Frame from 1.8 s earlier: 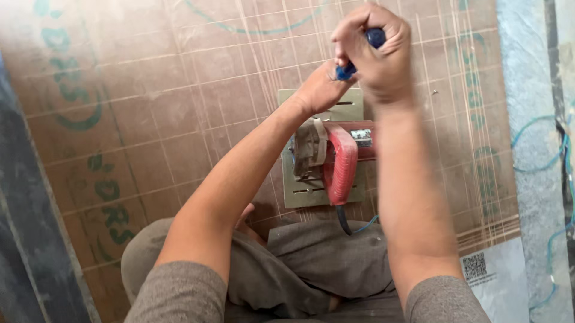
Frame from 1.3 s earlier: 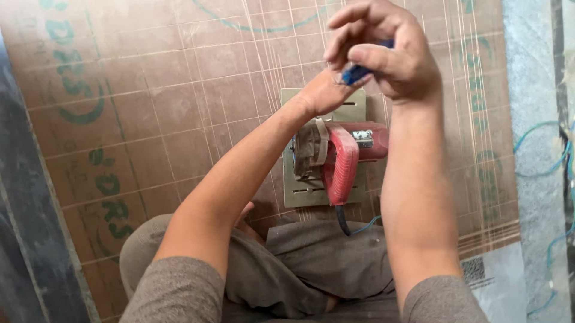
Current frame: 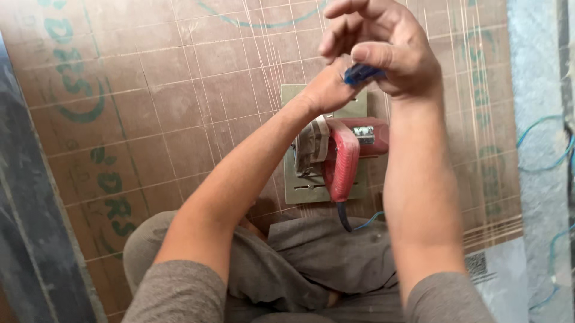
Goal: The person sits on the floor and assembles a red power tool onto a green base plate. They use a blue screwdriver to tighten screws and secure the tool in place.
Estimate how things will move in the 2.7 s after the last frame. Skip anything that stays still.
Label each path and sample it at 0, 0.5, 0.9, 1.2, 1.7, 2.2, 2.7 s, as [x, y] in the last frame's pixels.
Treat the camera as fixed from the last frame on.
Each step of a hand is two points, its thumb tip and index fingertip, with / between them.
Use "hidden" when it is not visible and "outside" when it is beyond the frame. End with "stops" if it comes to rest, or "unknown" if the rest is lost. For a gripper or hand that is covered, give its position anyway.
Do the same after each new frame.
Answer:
blue-handled screwdriver: [355, 74] [346, 76] [348, 70] [361, 68] [357, 62] [361, 73] [362, 60]
left hand: [371, 68]/[364, 42] [364, 77]/[361, 79] [365, 74]/[361, 72] [367, 80]/[359, 85] [364, 70]/[354, 87] [369, 73]/[353, 91] [365, 72]/[358, 80]
right hand: [355, 13]/[342, 26] [344, 15]/[340, 11] [345, 25]/[342, 21] [379, 8]/[376, 20] [375, 6]/[366, 30] [371, 31]/[362, 39] [364, 11]/[362, 44]

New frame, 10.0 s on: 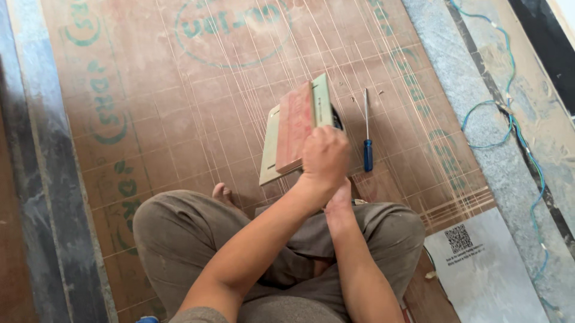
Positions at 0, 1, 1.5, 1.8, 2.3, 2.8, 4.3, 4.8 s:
blue-handled screwdriver: [367, 139] [367, 139] [367, 141] [371, 138] [392, 142] [377, 152] [358, 153] [383, 153]
red power saw with green base plate and plywood strip: [301, 133] [331, 132] [285, 153] stops
left hand: [337, 140]/[334, 138] [309, 143]/[315, 132] [248, 166]/[251, 155] [268, 177]/[268, 151] [270, 176]/[266, 155] [269, 178]/[262, 160] [272, 177]/[258, 161] [269, 180]/[257, 163]
right hand: [336, 165]/[324, 155] [355, 161]/[335, 171] [364, 148]/[376, 150] [359, 141]/[359, 146] [390, 145]/[386, 140] [375, 151]/[372, 149] [363, 153]/[361, 152] [385, 154]/[383, 152]

